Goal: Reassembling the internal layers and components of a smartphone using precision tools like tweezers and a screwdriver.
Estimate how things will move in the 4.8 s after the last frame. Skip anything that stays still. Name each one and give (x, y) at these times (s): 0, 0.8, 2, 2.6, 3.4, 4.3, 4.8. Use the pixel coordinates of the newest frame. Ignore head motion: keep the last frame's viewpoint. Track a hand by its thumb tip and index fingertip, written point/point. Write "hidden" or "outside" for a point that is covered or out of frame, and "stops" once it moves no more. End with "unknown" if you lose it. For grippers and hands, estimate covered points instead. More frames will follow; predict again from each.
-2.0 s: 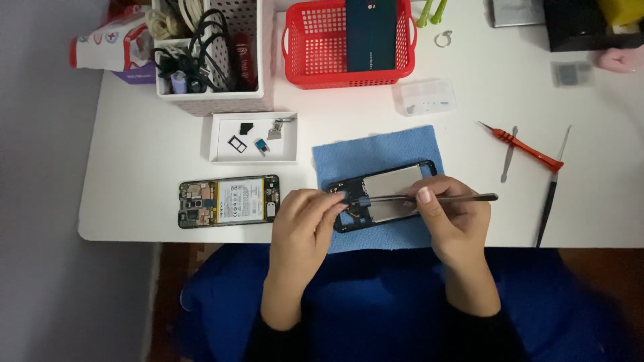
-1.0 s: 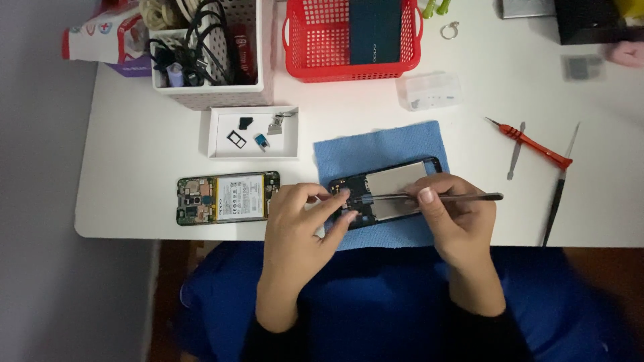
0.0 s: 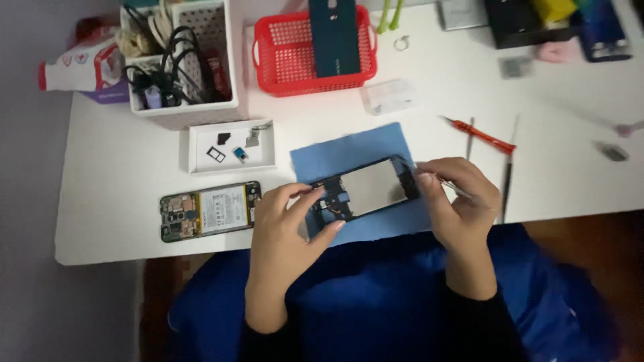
silver metal tweezers: (451, 185) (441, 165) stops
red precision screwdriver: (481, 136) (489, 140) (488, 54) (446, 71) (438, 73) (426, 79) (452, 65)
left hand: (340, 221)/(323, 190) (379, 137)/(387, 109) (381, 111)/(394, 96) (386, 109)/(394, 95) (383, 97)/(387, 90) (385, 98)/(389, 92) (391, 104)/(391, 103)
right hand: (422, 170)/(421, 166) (486, 169)/(480, 151) (522, 27)/(506, 32) (465, 46)/(454, 53) (453, 48)/(446, 53) (426, 62)/(430, 63) (473, 39)/(462, 42)

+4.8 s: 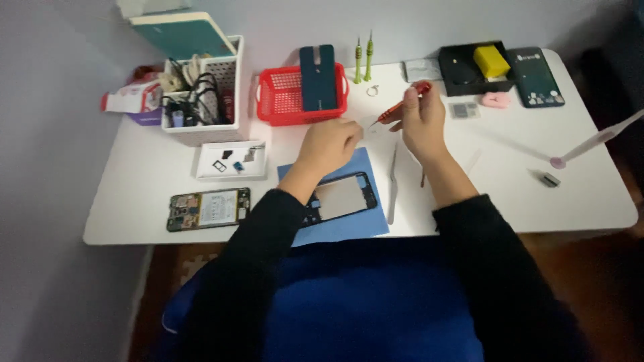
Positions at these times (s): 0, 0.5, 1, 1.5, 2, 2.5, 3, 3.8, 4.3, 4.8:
red precision screwdriver: (399, 107) (406, 109) (403, 108) (408, 103) (396, 120) (345, 185) (325, 189) (340, 186) stops
left hand: (359, 135)/(360, 135) (360, 138)/(361, 133) (360, 138)/(361, 136) (357, 139)/(358, 127) (321, 178)/(307, 151) (317, 234)/(299, 220) (310, 225)/(299, 224) (298, 213)/(305, 202) (294, 212)/(303, 205) (295, 201)/(297, 197)
right hand: (412, 88)/(408, 91) (416, 88)/(414, 94) (412, 90)/(408, 95) (419, 85)/(414, 90) (412, 98)/(404, 103) (353, 171)/(352, 170) (325, 180)/(327, 182) (349, 176)/(348, 176) (345, 175)/(344, 177) (344, 174)/(341, 177)

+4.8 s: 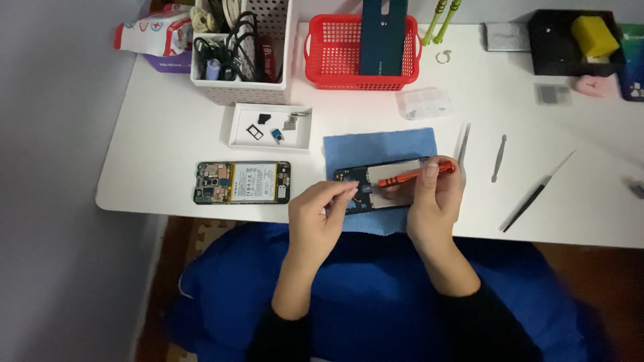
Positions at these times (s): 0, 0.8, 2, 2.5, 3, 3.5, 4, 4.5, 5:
left hand: (355, 189)/(358, 184) (362, 197)/(360, 180) (366, 195)/(363, 180) (366, 195)/(363, 180) (365, 195)/(362, 180) (354, 196)/(350, 183) (353, 193)/(350, 182) (352, 190)/(348, 177) (352, 190)/(347, 175)

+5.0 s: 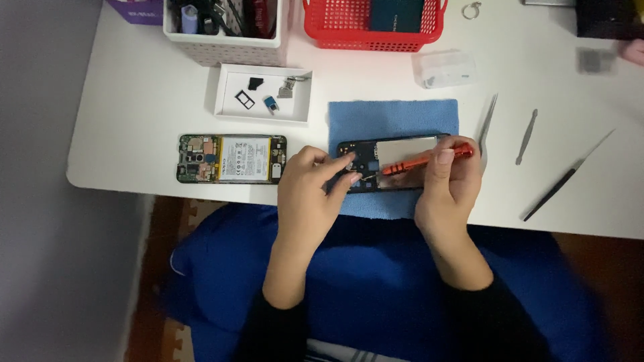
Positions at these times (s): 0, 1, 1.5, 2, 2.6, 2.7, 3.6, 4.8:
red precision screwdriver: (423, 161) (422, 161) (410, 159) (407, 159) (405, 159) stops
left hand: (356, 173)/(351, 155) (343, 173)/(347, 172) (345, 171)/(348, 159) (347, 168)/(353, 161) (346, 166)/(355, 158) (346, 165)/(356, 157) (345, 168)/(353, 154) (347, 172)/(356, 158)
right hand: (448, 150)/(439, 147) (447, 150)/(438, 150) (426, 150)/(425, 151) (415, 151)/(415, 150) (412, 152)/(412, 151) stops

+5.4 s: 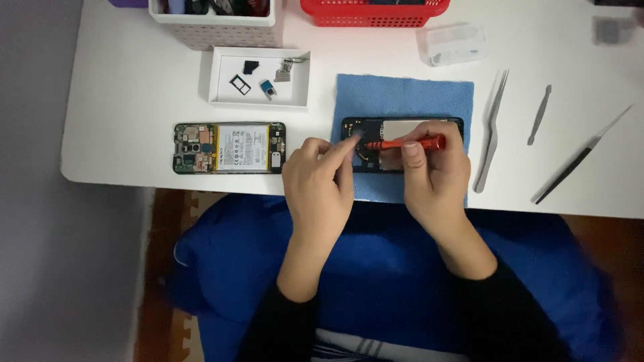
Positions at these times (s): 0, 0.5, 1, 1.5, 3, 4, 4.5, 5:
red precision screwdriver: (402, 144) (401, 144) (401, 145) (399, 146) (418, 140) (412, 142) (418, 139) (433, 136)
left hand: (346, 152)/(358, 139) (347, 148)/(355, 132) (347, 157)/(353, 150) (344, 160)/(352, 153) (354, 147)/(359, 138) (352, 143)/(351, 141) (357, 137)/(353, 137) (367, 136)/(358, 139)
right hand: (405, 139)/(404, 138) (404, 141)/(407, 139) (403, 143)/(406, 141) (394, 144)/(399, 140) (428, 135)/(424, 133) (422, 135)/(419, 133) (427, 134)/(422, 133) (443, 131)/(436, 130)

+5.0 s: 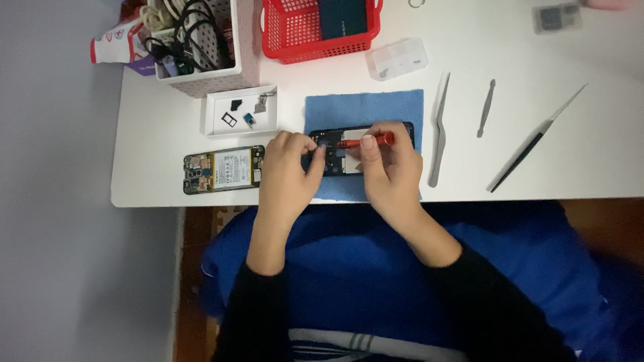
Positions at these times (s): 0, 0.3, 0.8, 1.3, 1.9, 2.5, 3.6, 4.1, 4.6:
red precision screwdriver: (362, 142) (364, 142) (363, 142) (361, 142) (351, 146) (347, 145) (345, 147) (345, 150) (328, 127)
left hand: (321, 148)/(314, 152) (311, 148)/(312, 146) (317, 155)/(319, 149) (318, 153)/(321, 147) (306, 157)/(314, 146) stops
right hand: (368, 137)/(367, 136) (370, 136)/(369, 136) (367, 137)/(366, 137) (365, 137)/(365, 137) (353, 142)/(355, 141) (350, 141)/(351, 140) (347, 143)/(347, 144) (346, 146)/(349, 146) (319, 135)/(315, 120)

